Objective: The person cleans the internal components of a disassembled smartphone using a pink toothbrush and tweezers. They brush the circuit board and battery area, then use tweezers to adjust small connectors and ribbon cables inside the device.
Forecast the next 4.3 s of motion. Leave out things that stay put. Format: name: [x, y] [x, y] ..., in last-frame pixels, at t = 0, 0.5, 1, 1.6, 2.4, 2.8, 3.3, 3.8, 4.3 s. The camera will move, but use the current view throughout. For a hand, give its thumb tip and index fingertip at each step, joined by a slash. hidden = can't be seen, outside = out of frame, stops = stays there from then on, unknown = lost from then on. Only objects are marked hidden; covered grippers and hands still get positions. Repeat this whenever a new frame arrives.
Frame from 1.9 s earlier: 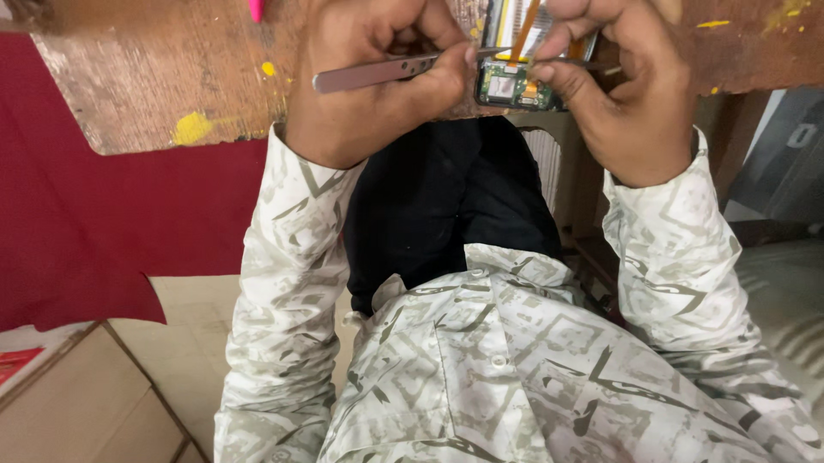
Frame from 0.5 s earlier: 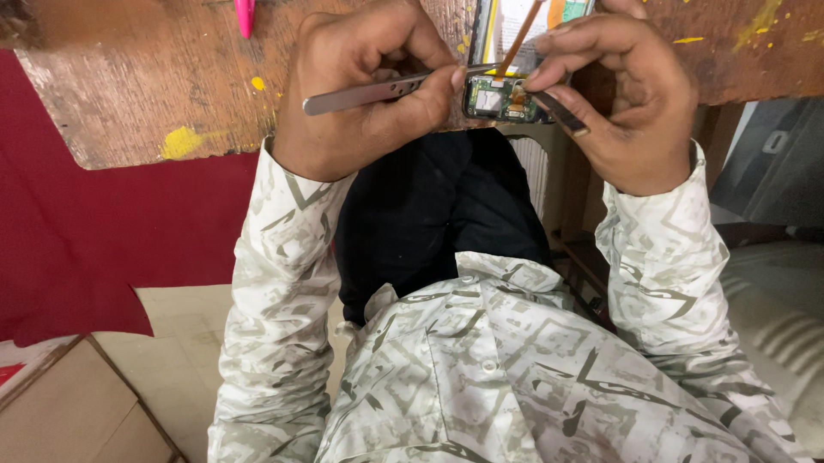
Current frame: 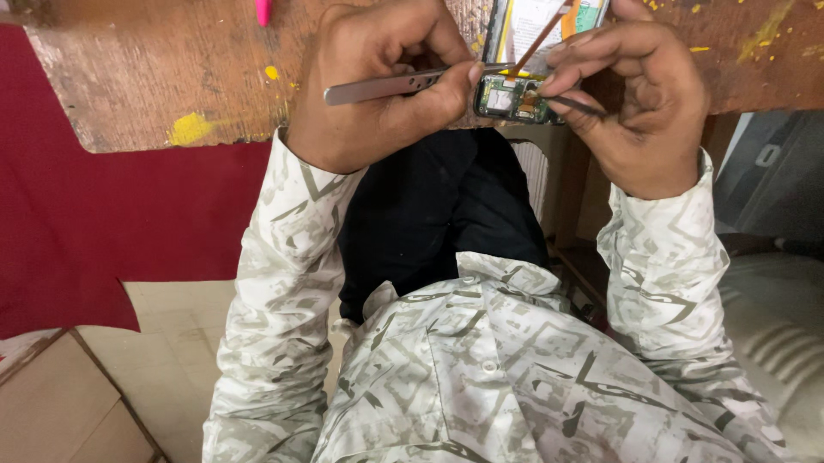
metal tweezers: [415, 82] [414, 92] [409, 95] [407, 102] [397, 78] [386, 62] [385, 75] [435, 106] [445, 96]
opened smartphone with ribbon cables: [541, 15] outside outside [546, 17] [546, 14] outside outside [548, 4] [539, 18]
left hand: [475, 68]/[452, 74] [468, 77]/[445, 77] [465, 80]/[448, 67] [470, 96]/[450, 77] [455, 74]/[437, 60] [443, 49]/[428, 46] [458, 62]/[438, 66] [480, 111]/[480, 82] [488, 112]/[493, 70]
right hand: [546, 102]/[585, 56] [556, 106]/[585, 63] [555, 129]/[585, 86] [553, 131]/[583, 94] [551, 129]/[580, 99] [555, 130]/[584, 89] [550, 117]/[574, 81] [550, 128]/[567, 87] [542, 133]/[567, 70]

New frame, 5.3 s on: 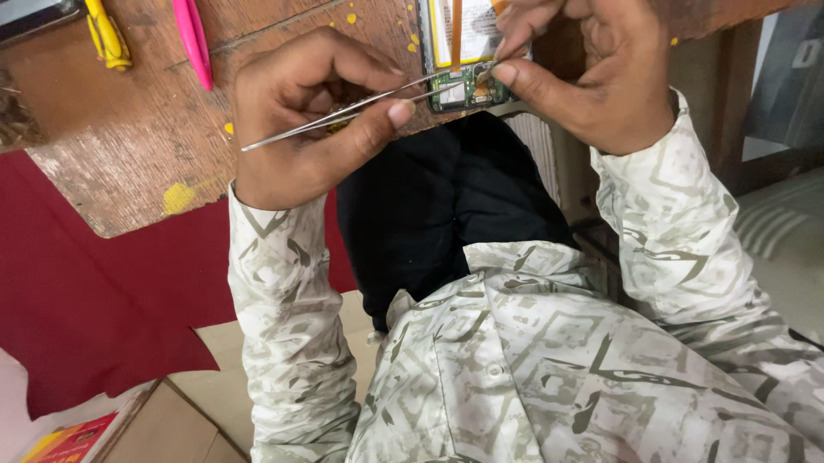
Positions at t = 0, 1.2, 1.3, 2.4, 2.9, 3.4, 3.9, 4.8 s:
metal tweezers: [345, 113] [351, 132] [346, 135] [342, 125] [343, 128] [346, 134] [347, 133] [324, 122]
opened smartphone with ribbon cables: [471, 13] outside outside outside outside [472, 2] [475, 3] outside
left hand: [404, 107]/[388, 89] [403, 121]/[387, 110] [401, 119]/[385, 110] [386, 104]/[372, 68] [392, 108]/[377, 70] [398, 110]/[389, 85] [401, 111]/[390, 88] [380, 104]/[367, 81]
right hand: [505, 69]/[523, 36] [504, 126]/[513, 131] [505, 129]/[514, 133] [510, 105]/[515, 85] [512, 98]/[519, 71] [503, 86]/[510, 68] [503, 71]/[513, 51] [504, 85]/[521, 65]

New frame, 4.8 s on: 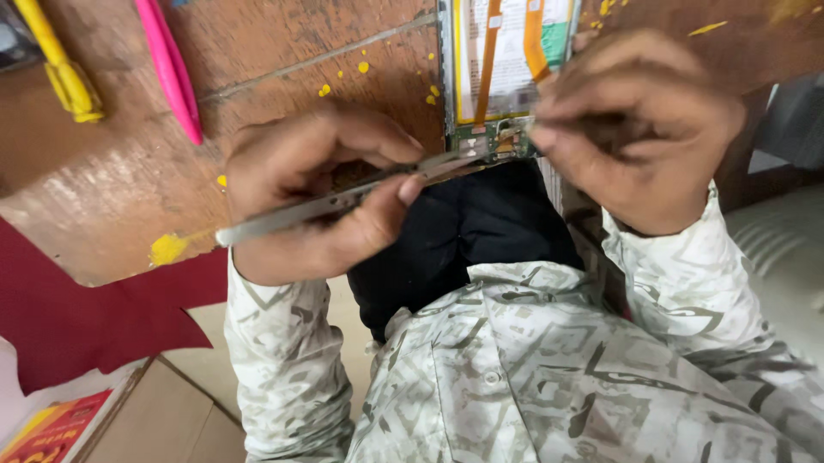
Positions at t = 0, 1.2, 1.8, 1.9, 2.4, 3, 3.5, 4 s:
metal tweezers: [348, 198] [363, 8] outside outside outside outside outside outside
opened smartphone with ribbon cables: [511, 26] [508, 17] [495, 30] [501, 35] [515, 22] [530, 10] [546, 10] [542, 4]
left hand: [410, 177]/[396, 151] outside outside outside outside outside outside outside
right hand: [539, 136]/[560, 117] [550, 140]/[564, 123] [548, 85]/[597, 6] [540, 98]/outside [534, 97]/outside [547, 91]/outside [553, 94]/outside [546, 94]/outside

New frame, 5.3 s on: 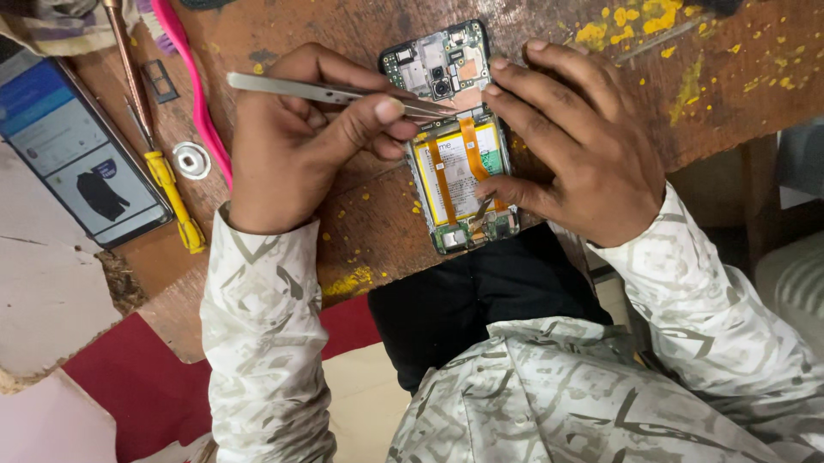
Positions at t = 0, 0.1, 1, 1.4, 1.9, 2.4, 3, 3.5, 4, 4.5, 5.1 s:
metal tweezers: [341, 95] [346, 100] [350, 111] [354, 112] [341, 105] [351, 95] [368, 109] [369, 61] [397, 117] [336, 54] [376, 83]
left hand: [385, 101]/[377, 86] [385, 103]/[378, 86] [399, 122]/[391, 104] [405, 124]/[395, 104] [394, 113]/[387, 91] [400, 101]/[394, 90] [424, 129]/[414, 103] [403, 74]/[408, 64] [432, 148]/[449, 124] [383, 71]/[395, 44] [432, 101]/[434, 77]
right hand: [477, 192]/[490, 91] [476, 193]/[489, 92] [484, 191]/[492, 96] [484, 196]/[491, 96] [483, 195]/[491, 96] [484, 195]/[492, 96] [487, 196]/[490, 99] [485, 194]/[491, 97] [495, 233]/[490, 156] [513, 239]/[496, 225] [497, 218]/[485, 193]

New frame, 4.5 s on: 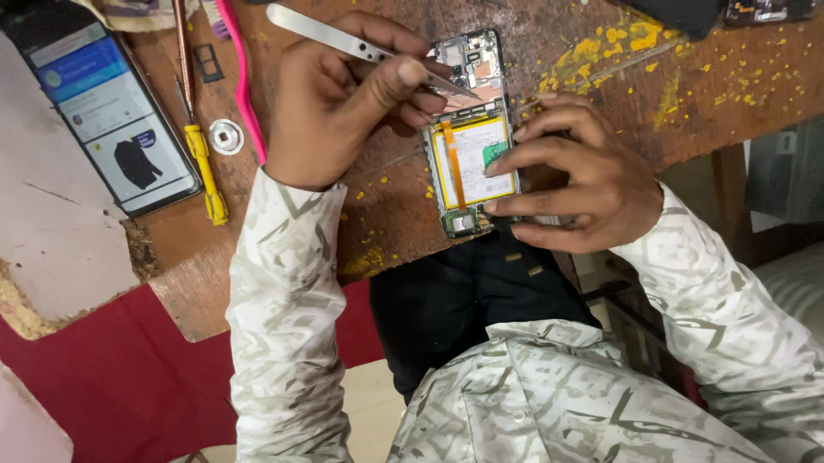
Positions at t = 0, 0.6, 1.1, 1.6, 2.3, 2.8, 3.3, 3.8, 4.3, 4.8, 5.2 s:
metal tweezers: [373, 54] [406, 81] [405, 87] [386, 71] [419, 94] [415, 88] [410, 68] [405, 63] [415, 55] [346, 96] [339, 158]
left hand: [412, 67]/[421, 49] [448, 98]/[450, 80] [448, 100]/[449, 90] [432, 83]/[441, 74] [458, 107]/[455, 91] [452, 102]/[455, 94] [437, 74]/[453, 75] [435, 70]/[448, 69] [434, 49]/[449, 66] [401, 75]/[391, 35] [382, 186]/[351, 116]
right hand: [514, 230]/[500, 213] [500, 211]/[490, 185] [499, 209]/[489, 186] [499, 209]/[489, 186] [504, 207]/[493, 184] [503, 207]/[493, 183] [504, 204]/[491, 183] [499, 213]/[489, 183] [497, 216]/[489, 182] [515, 209]/[500, 193] [534, 206]/[510, 204]

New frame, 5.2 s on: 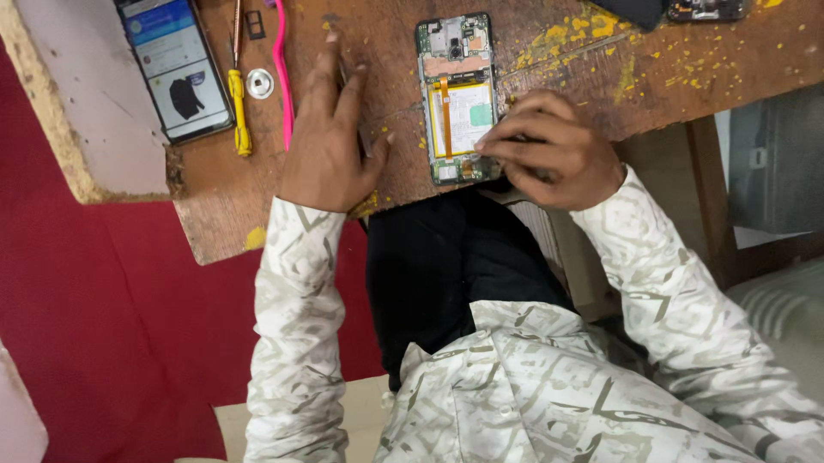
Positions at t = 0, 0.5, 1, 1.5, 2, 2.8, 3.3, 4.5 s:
metal tweezers: [349, 96] [358, 73] stops
opened smartphone with ribbon cables: [458, 99] [458, 87] [452, 80] [449, 81] [460, 81] [460, 77] [460, 85] [456, 75]
left hand: [381, 138]/[362, 70] [453, 101]/[409, 54] [490, 131]/[443, 75] [517, 216]/[488, 154] [509, 205]/[501, 178] [525, 212]/[489, 134] [507, 209]/[493, 174] [506, 220]/[493, 180]
right hand: [508, 159]/[486, 150] [504, 146]/[485, 139] [488, 91]/[477, 58] [487, 90]/[479, 64] [509, 106]/[485, 100] [515, 101]/[478, 98] [522, 111]/[486, 117] [496, 163]/[483, 130]

